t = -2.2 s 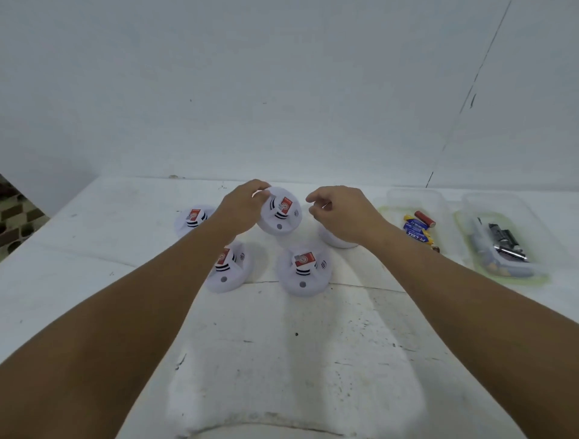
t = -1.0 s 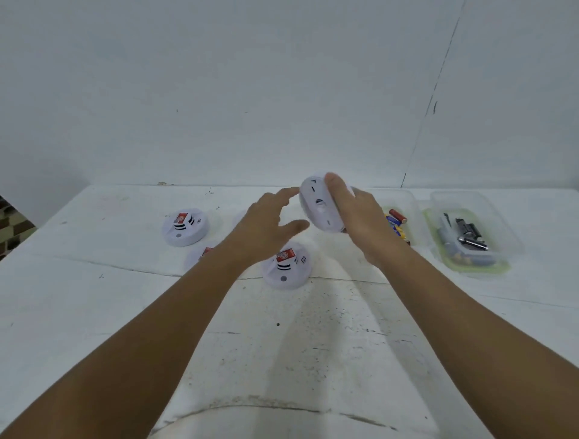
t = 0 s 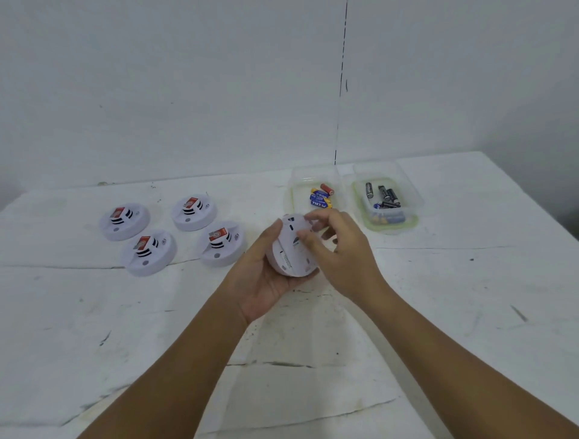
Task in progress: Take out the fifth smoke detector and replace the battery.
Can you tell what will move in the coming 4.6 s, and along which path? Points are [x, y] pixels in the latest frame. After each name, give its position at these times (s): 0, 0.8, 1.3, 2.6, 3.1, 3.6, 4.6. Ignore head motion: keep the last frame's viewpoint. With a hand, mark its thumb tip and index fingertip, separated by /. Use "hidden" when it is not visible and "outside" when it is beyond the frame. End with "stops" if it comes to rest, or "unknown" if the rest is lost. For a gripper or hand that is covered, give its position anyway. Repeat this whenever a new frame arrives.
white round smoke detector: [292, 245] [257, 220] [248, 222] [242, 235] [247, 237] [256, 236] [245, 235]
white plastic mounting plate: [296, 243] [264, 221] [256, 223] [291, 280] stops
black battery: hidden hidden hidden [240, 232] [245, 230] [261, 217] [271, 226]
black battery: hidden hidden hidden [232, 229] [239, 228] [246, 227] [242, 232]
left hand: [283, 224]/[305, 226] [238, 185]/[263, 187] [234, 188]/[258, 195] [234, 206]/[251, 200] [246, 207]/[260, 204] [250, 205]/[265, 205] [246, 204]/[256, 206]
right hand: [301, 233]/[307, 218] [250, 232]/[264, 194] [242, 241]/[247, 198] [252, 225]/[258, 212] [247, 234]/[254, 221] [266, 209]/[275, 196] [248, 216]/[251, 213]

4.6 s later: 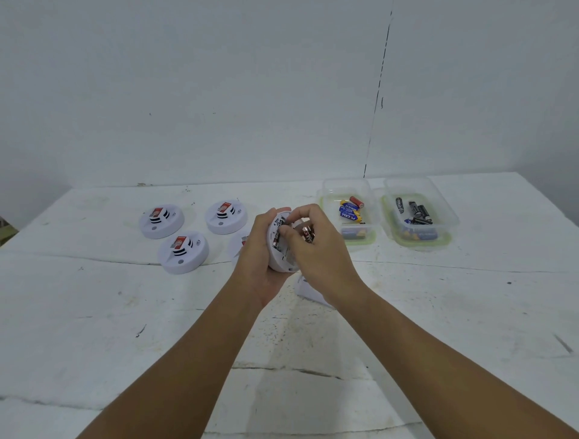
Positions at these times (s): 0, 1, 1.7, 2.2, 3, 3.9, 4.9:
white round smoke detector: [282, 242] [284, 247] [287, 249] [287, 244] [346, 217] [313, 213] [300, 222]
black battery: [308, 234] [302, 243] [312, 241] [311, 242] [417, 195] hidden hidden
black battery: [277, 238] [282, 239] [284, 239] [286, 232] [404, 199] hidden hidden
left hand: [284, 211]/[292, 214] [280, 216]/[294, 223] [279, 215]/[298, 221] [282, 214]/[298, 224] [340, 183]/[351, 191] [303, 182]/[317, 187] [293, 192]/[303, 198]
right hand: [285, 223]/[289, 220] [278, 246]/[280, 244] [280, 247]/[285, 235] [287, 238]/[283, 226] [409, 205]/[406, 191] [417, 181]/[412, 167] [355, 211]/[351, 211]

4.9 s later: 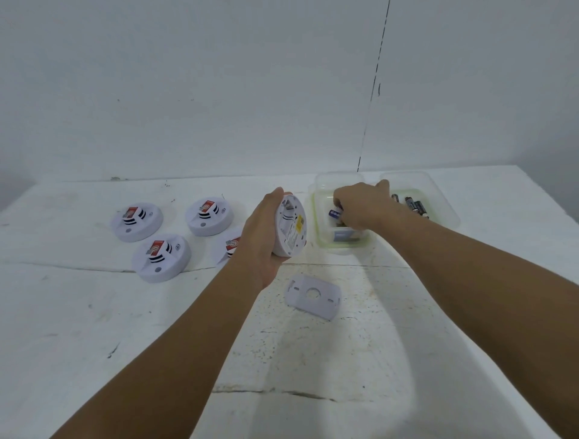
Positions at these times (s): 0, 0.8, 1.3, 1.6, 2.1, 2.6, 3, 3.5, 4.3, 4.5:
white round smoke detector: [289, 224] [284, 238] [293, 254] [296, 257] [301, 256] [289, 249] [293, 238] [286, 221] stops
blue and yellow battery: [336, 215] [307, 206] [292, 247] [294, 250] [296, 250] [286, 244] [286, 232] [281, 216] stops
blue and yellow battery: hidden hidden hidden hidden hidden hidden hidden [328, 215] [324, 207] [327, 198]
left hand: [281, 192]/[293, 198] [269, 204]/[290, 207] [275, 219]/[299, 220] [280, 221]/[303, 221] [284, 221]/[306, 222] [277, 214]/[299, 218] [282, 203]/[300, 211] [275, 188]/[293, 196] [277, 191]/[292, 199] [272, 192]/[288, 199]
right hand: [349, 209]/[345, 209] [314, 209]/[323, 190] [298, 238]/[305, 227] [298, 250]/[300, 228] [312, 240]/[307, 230] [295, 242]/[296, 226] [289, 238]/[290, 220] [332, 193]/[324, 191] [333, 213]/[331, 199] [340, 205]/[341, 198]

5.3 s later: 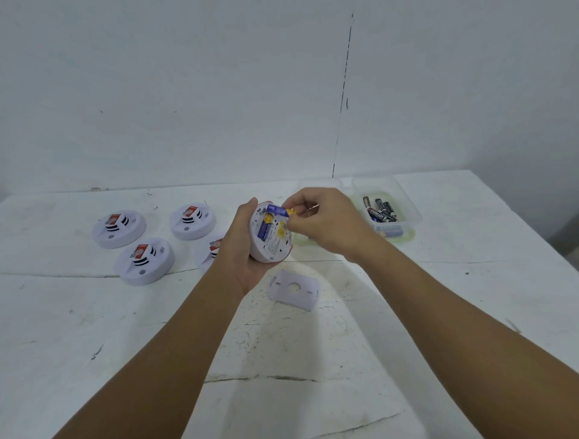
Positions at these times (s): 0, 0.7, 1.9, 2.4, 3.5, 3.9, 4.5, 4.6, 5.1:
white round smoke detector: [271, 233] [261, 241] [256, 232] [259, 230] [258, 234] stops
blue and yellow battery: [265, 228] [255, 237] [250, 229] [254, 228] hidden hidden [255, 225] stops
blue and yellow battery: [281, 211] [264, 224] [263, 217] [262, 216] [252, 222] [251, 227] stops
left hand: [257, 201]/[279, 208] [246, 208]/[265, 211] [238, 203]/[264, 208] [242, 201]/[265, 206] [249, 202]/[272, 207] [246, 205]/[272, 208] [246, 203]/[268, 206] stops
right hand: [288, 221]/[283, 210] [265, 234]/[259, 209] [267, 220]/[266, 198] [266, 218]/[267, 201] [244, 239]/[252, 223] [240, 242]/[246, 220] [242, 238]/[253, 214] [242, 238]/[255, 212] [246, 243]/[257, 209]

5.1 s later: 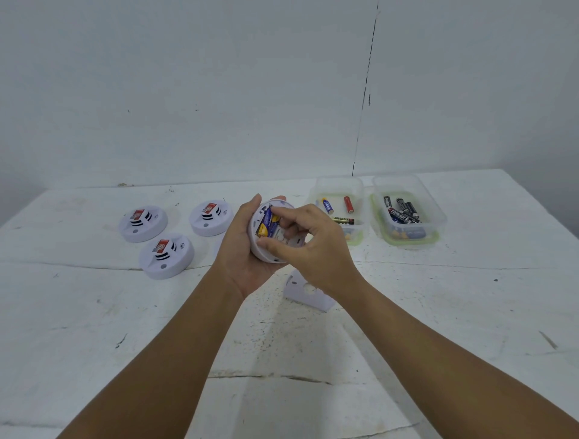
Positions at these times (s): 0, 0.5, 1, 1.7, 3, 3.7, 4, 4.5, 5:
white round smoke detector: [272, 231] [276, 229] [277, 226] [278, 232] [279, 230] [274, 231] [266, 232] [266, 238] [278, 245]
white plastic mounting plate: [308, 291] [308, 291] [308, 291] [308, 291] [308, 291] [308, 291] [307, 290] [311, 283] [291, 250]
blue and yellow battery: [273, 224] [277, 221] [279, 215] [281, 220] [278, 218] [269, 227] [260, 227] [261, 234] hidden
left hand: [261, 198]/[288, 203] [264, 197]/[290, 200] [267, 194]/[292, 198] [270, 200]/[294, 205] [267, 196]/[293, 205] [259, 201]/[280, 206] [249, 204]/[268, 205] [250, 210]/[269, 211] [265, 214]/[293, 221]
right hand: [264, 242]/[275, 207] [269, 237]/[275, 218] [272, 233]/[274, 211] [276, 236]/[278, 225] [278, 233]/[276, 222] [273, 225]/[270, 224] [291, 298]/[306, 270] [306, 303]/[314, 268] [285, 265]/[283, 230]

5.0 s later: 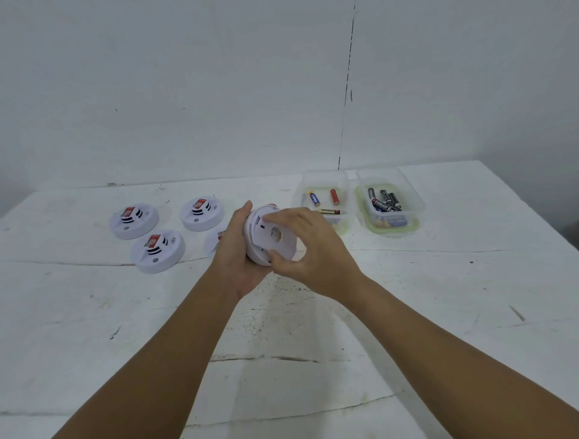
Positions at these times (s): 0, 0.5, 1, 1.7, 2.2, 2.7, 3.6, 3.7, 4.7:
white round smoke detector: [266, 234] [268, 235] [266, 229] [287, 240] [288, 255] [291, 248] [293, 258] stops
left hand: [252, 205]/[279, 211] [253, 205]/[277, 208] [256, 198]/[277, 206] [276, 217]/[267, 196] [272, 234]/[269, 231] [268, 222]/[267, 224] [271, 251]/[276, 240] stops
right hand: [272, 252]/[269, 219] [270, 250]/[265, 220] [264, 242]/[277, 207] [291, 230]/[291, 217] [309, 237]/[305, 244] [306, 249]/[308, 242] [301, 278]/[313, 224] stops

